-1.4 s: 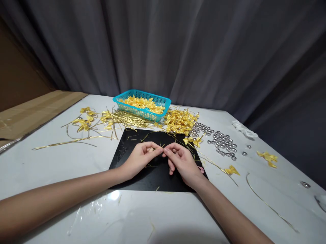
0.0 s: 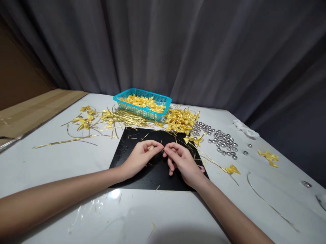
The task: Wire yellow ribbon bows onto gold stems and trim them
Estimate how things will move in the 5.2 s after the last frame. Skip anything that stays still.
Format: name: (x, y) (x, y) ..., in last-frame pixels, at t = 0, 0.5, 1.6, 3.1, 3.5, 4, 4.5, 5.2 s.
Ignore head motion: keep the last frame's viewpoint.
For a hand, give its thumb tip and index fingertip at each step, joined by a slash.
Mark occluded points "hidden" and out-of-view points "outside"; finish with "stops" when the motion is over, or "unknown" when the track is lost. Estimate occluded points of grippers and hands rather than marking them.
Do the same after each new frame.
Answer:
left hand: (165, 146)/(163, 150) (165, 146)/(163, 147) (166, 150)/(163, 156) (164, 150)/(161, 155) stops
right hand: (163, 147)/(165, 151) (163, 146)/(165, 151) (166, 146)/(167, 146) (168, 147)/(168, 152) (166, 149)/(165, 155) (164, 152)/(165, 159) (166, 153)/(164, 156) (165, 152)/(164, 155)

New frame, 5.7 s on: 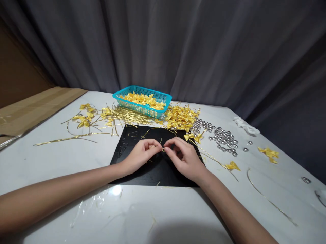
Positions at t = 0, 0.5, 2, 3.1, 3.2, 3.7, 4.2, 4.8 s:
right hand: (166, 148)/(165, 150) (165, 149)/(165, 151) (167, 147)/(166, 151) (172, 141)/(173, 147) (173, 141)/(173, 147) (173, 143)/(172, 147) stops

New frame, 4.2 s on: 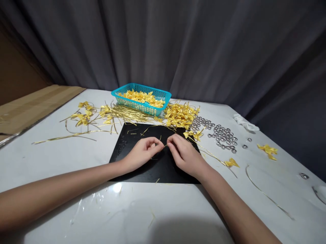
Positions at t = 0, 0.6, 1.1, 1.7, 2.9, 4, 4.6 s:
gold wire stem: (166, 146) (166, 145) (163, 139) (161, 136) (162, 140) stops
pink thread snips: hidden hidden (184, 154) (181, 136) (166, 145) stops
left hand: (165, 145)/(163, 150) (166, 146)/(163, 151) (162, 141)/(160, 145) (159, 138)/(158, 142) (163, 141)/(160, 146) stops
right hand: (168, 143)/(168, 148) (171, 142)/(169, 146) (181, 156)/(183, 156) (178, 129)/(175, 134) (164, 138)/(169, 153) stops

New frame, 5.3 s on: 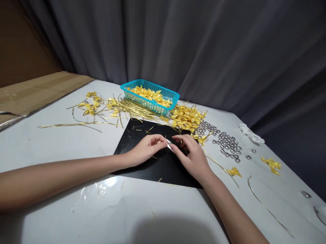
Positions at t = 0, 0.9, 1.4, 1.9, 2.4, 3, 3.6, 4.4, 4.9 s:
gold wire stem: (168, 144) (181, 139) (186, 139) (185, 138) (187, 137) (168, 145) (183, 141) (167, 145) (168, 148)
left hand: (170, 143)/(166, 148) (171, 144)/(168, 148) (171, 145)/(169, 149) (167, 139)/(164, 145) (163, 141)/(161, 144) (165, 144)/(163, 146) (163, 144)/(161, 145) (163, 146)/(161, 149) (163, 148)/(162, 150)
right hand: (171, 145)/(171, 140) (197, 130)/(199, 133) (209, 130)/(209, 133) (210, 132)/(210, 135) (221, 130)/(219, 133) (170, 148)/(168, 150) (203, 135)/(206, 141) (194, 138)/(195, 137) (174, 145)/(174, 148)

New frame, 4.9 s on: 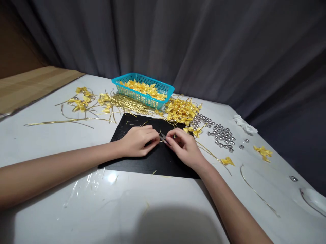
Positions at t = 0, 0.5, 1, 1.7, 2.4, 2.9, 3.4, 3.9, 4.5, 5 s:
gold wire stem: (162, 141) (161, 142) (162, 142) (162, 142) (162, 141) (164, 140) (172, 137) (162, 141) (164, 144) (167, 145)
right hand: (168, 137)/(168, 141) (164, 140)/(164, 144) (165, 140)/(164, 144) (165, 141)/(165, 144) (164, 141)/(165, 145) (167, 139)/(167, 143) (187, 132)/(185, 135) (165, 141)/(164, 144) (166, 145)/(168, 150) (174, 149)/(176, 154)

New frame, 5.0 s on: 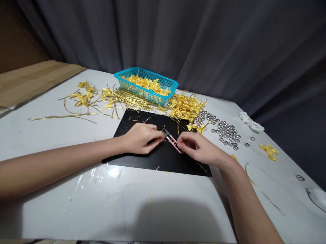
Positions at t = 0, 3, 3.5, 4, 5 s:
yellow ribbon bow: hidden hidden hidden (167, 92) (171, 125)
right hand: (177, 146)/(179, 150) (163, 76)/(164, 72) (149, 80)/(151, 79) (172, 82)/(171, 89) (174, 123)/(175, 122)

